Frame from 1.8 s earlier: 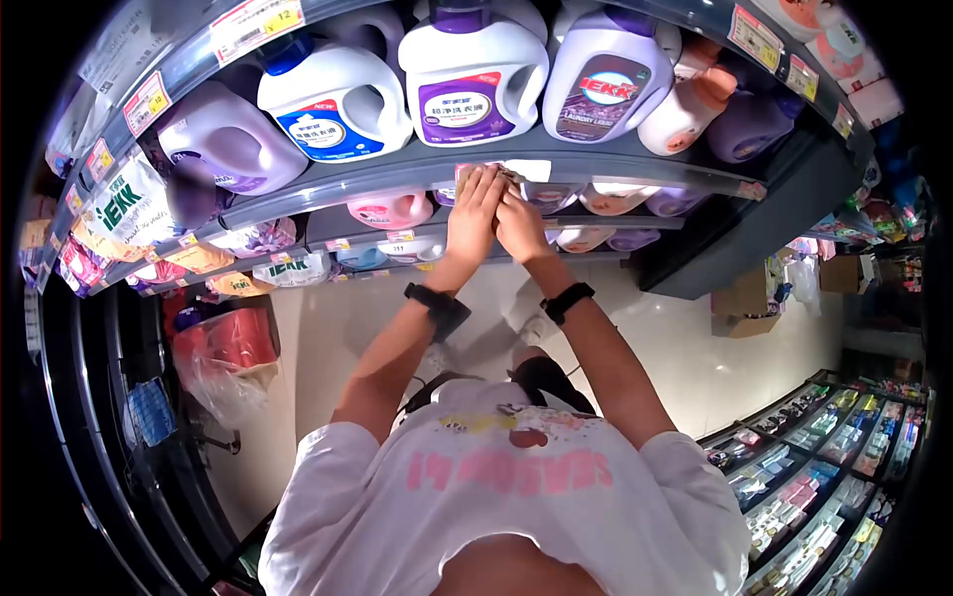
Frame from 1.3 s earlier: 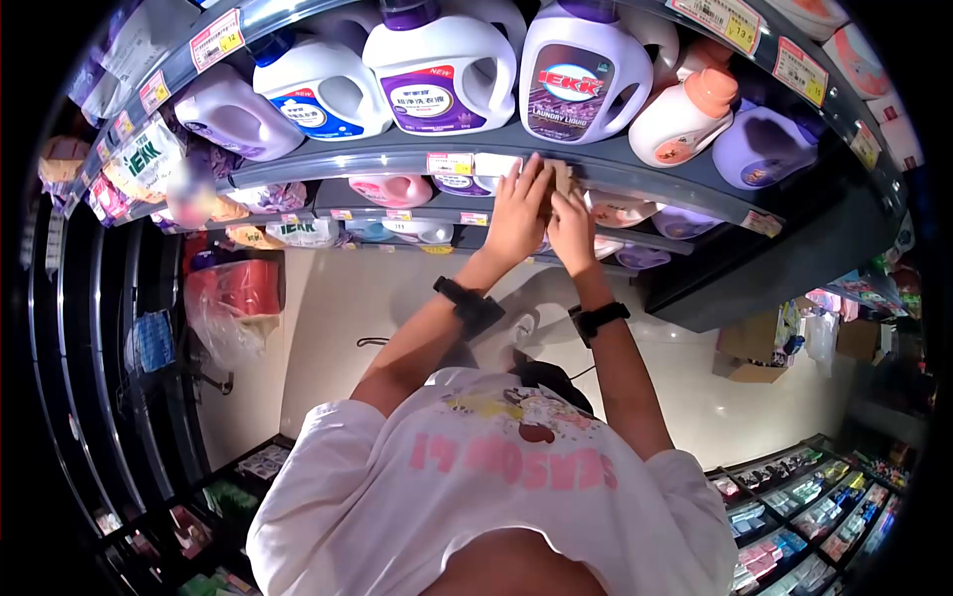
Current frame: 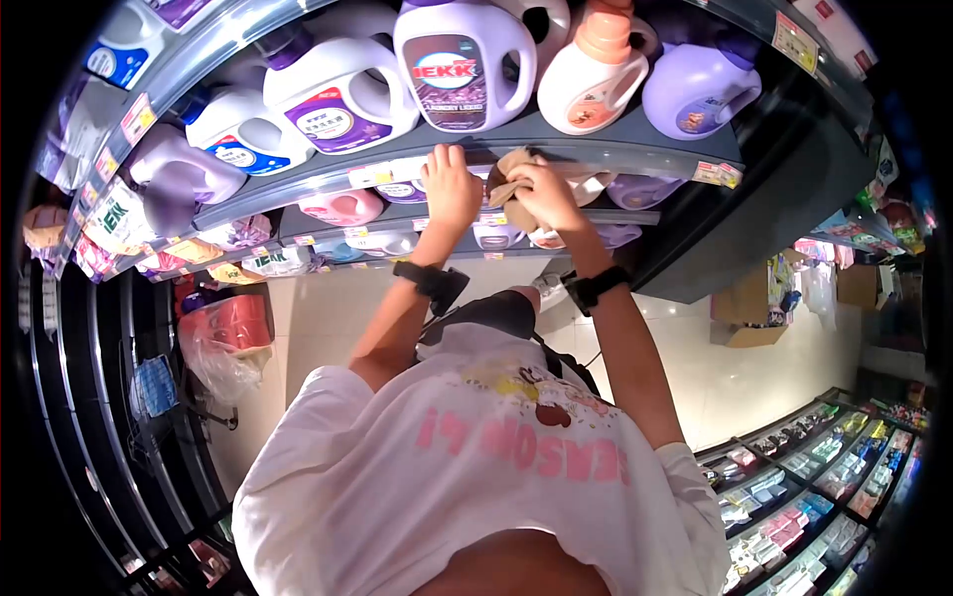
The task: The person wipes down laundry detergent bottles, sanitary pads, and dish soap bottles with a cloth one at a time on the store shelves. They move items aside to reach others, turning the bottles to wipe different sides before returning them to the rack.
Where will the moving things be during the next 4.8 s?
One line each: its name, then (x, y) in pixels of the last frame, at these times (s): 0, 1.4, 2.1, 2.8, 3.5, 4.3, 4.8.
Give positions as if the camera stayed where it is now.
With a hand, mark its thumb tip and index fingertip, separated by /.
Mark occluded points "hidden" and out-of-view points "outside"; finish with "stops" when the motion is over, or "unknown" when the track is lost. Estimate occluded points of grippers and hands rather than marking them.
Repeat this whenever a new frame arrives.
brown cleaning cloth: (514, 186) (547, 160) (541, 160) (519, 144) (558, 188) (508, 180) (466, 189)
left hand: (469, 173)/(462, 153) (504, 184)/(490, 157) (497, 189)/(492, 153) (492, 190)/(490, 161) (488, 198)/(488, 160) (456, 201)/(422, 163) (440, 210)/(411, 164)
right hand: (517, 184)/(507, 173) (547, 154)/(548, 139) (542, 166)/(546, 151) (522, 167)/(519, 150) (542, 165)/(546, 156) (477, 153)/(490, 152) (447, 162)/(458, 159)

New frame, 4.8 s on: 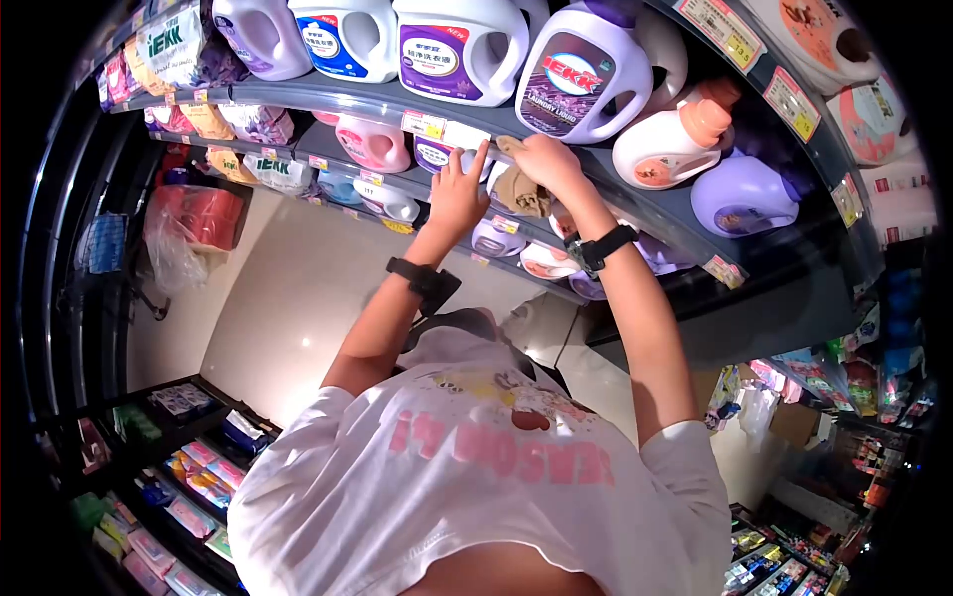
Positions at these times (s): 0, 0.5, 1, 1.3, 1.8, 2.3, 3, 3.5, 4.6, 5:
brown cleaning cloth: (518, 183) (626, 229) (679, 242) (689, 246) (675, 251) (701, 217) (678, 198) (678, 198) (638, 195) (529, 220)
left hand: (483, 191)/(484, 136) (541, 213)/(562, 166) (620, 235)/(636, 202) (624, 231)/(632, 205) (638, 243)/(660, 206) (687, 239)/(716, 221) (666, 223)/(675, 204) (664, 215)/(669, 208) (633, 229)/(627, 217) (528, 251)/(524, 227)
right hand: (516, 151)/(523, 154) (634, 207)/(631, 204) (678, 246)/(681, 237) (688, 254)/(692, 245) (676, 259)/(678, 237) (688, 244)/(693, 226) (683, 230)/(683, 210) (686, 216)/(679, 203) (642, 212)/(647, 195) (541, 229)/(534, 209)

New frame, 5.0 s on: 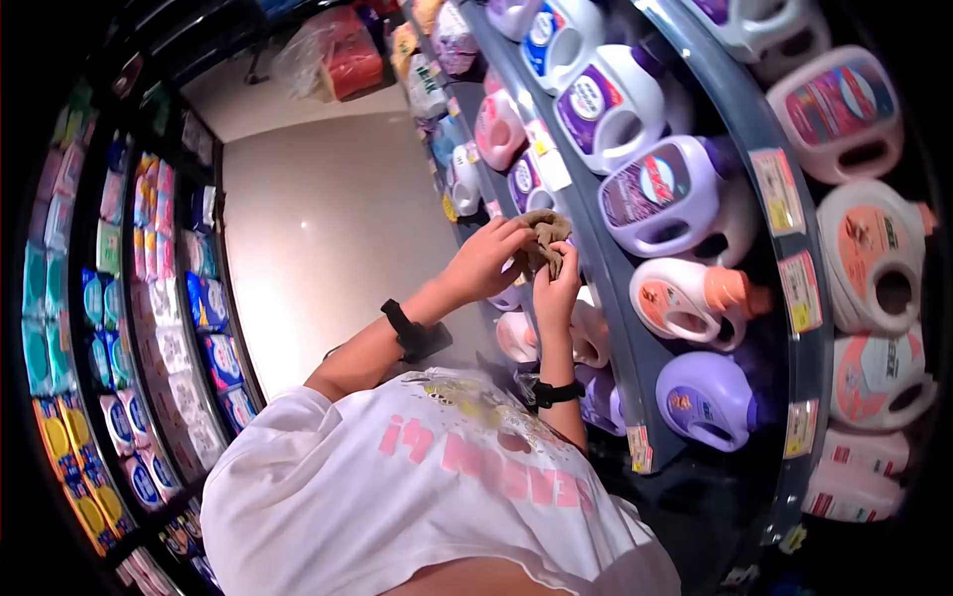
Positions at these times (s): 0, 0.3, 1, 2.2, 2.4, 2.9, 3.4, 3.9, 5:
brown cleaning cloth: (542, 240) (409, 224) (236, 100) (166, 76) (165, 56) (139, 49) (124, 37) (119, 47) (128, 30)
left hand: (521, 258)/(534, 234) (391, 220)/(384, 207) (219, 106)/(221, 108) (153, 78)/(163, 59) (149, 62)/(157, 49) (132, 58)/(126, 53) unknown
right hand: (543, 259)/(552, 240) (422, 223)/(412, 200) (253, 83)/(250, 89) (182, 65)/(175, 67) (177, 48)/(168, 47) (142, 44)/(137, 45) (125, 48)/(123, 39) (124, 48)/(117, 44) (135, 32)/(130, 27)

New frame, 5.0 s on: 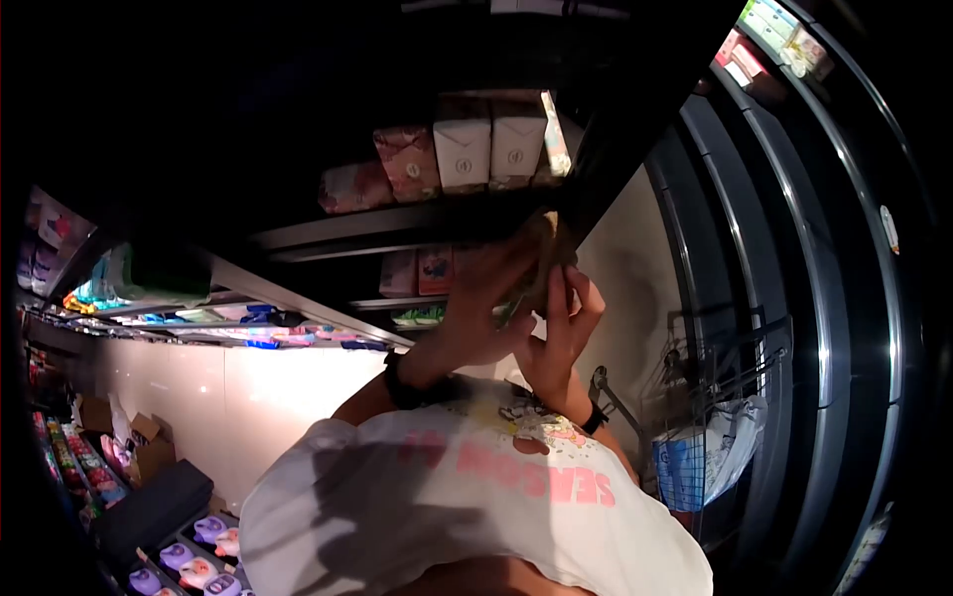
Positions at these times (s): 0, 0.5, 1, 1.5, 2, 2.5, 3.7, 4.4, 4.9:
brown cleaning cloth: (543, 253) (552, 202) (550, 222) (545, 271) (580, 250) (567, 254) (722, 301) (686, 199) (638, 108)
left hand: (540, 310)/(535, 247) (543, 313)/(544, 211) (531, 307)/(537, 236) (525, 305)/(544, 268) (557, 280)/(557, 260) (522, 255)/(529, 237) (727, 295)/(737, 265) (687, 181)/(675, 176) (628, 119)/(638, 104)
right hand: (513, 303)/(549, 264) (494, 269)/(534, 235) (511, 277)/(530, 251) (506, 302)/(528, 284) (564, 272)/(586, 256) (581, 242)/(594, 228) (728, 310)/(737, 300) (701, 188)/(699, 182) (639, 108)/(638, 102)

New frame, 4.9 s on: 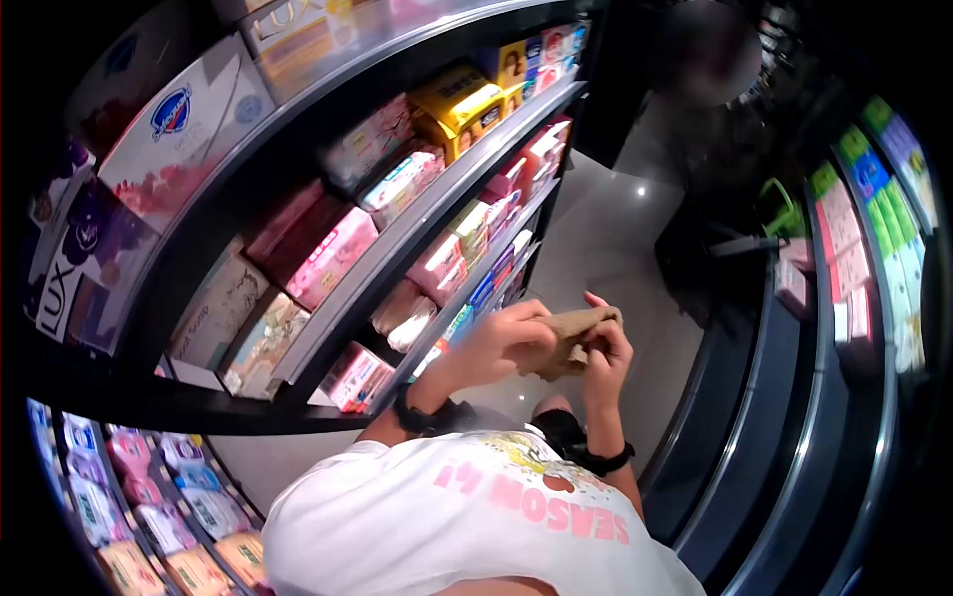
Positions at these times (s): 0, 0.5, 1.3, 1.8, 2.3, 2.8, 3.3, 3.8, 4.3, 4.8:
brown cleaning cloth: (567, 340) (511, 233) (421, 251) (434, 226) (413, 262) (484, 178) (500, 157) (489, 172) (374, 306) (320, 406)
left hand: (520, 351)/(547, 341) (496, 268)/(493, 247) (434, 288)/(406, 262) (442, 252)/(417, 221) (408, 293)/(391, 263) (483, 202)/(471, 173) (505, 174)/(490, 161) (489, 196)/(477, 171) (378, 333)/(350, 310) (333, 424)/(295, 418)
right hand: (590, 336)/(588, 328) (526, 234)/(516, 211) (443, 259)/(413, 223) (459, 238)/(432, 209) (445, 272)/(403, 243) (504, 188)/(477, 163) (526, 164)/(504, 137) (512, 185)/(486, 151) (402, 313)/(362, 285) (343, 407)/(298, 395)

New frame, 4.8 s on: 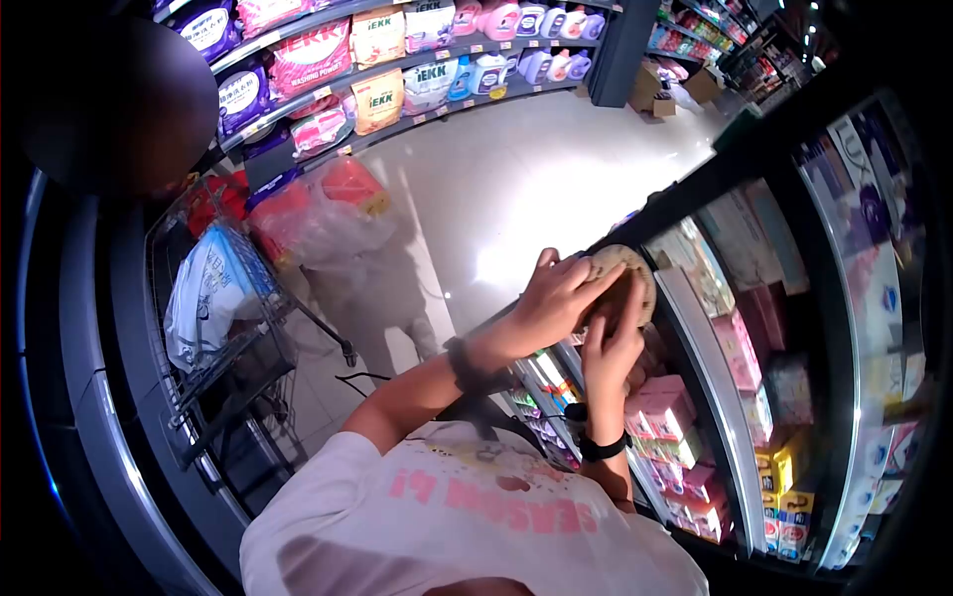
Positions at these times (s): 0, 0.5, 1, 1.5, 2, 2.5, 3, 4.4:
brown cleaning cloth: (618, 288) (591, 222) (583, 184) (615, 125) (672, 193) (674, 173) (701, 168) (745, 134)
left hand: (589, 289)/(620, 260) (572, 216)/(601, 208) (562, 178)/(591, 178) (587, 121)/(613, 113) (661, 193)/(675, 195) (663, 160)/(674, 162) (688, 155)/(704, 162) (738, 132)/(745, 134)
right hand: (606, 308)/(639, 273) (550, 240)/(602, 220) (536, 189)/(578, 179) (601, 140)/(628, 130) (658, 185)/(685, 186) (659, 173)/(677, 179) (690, 166)/(702, 179) (740, 129)/(745, 135)

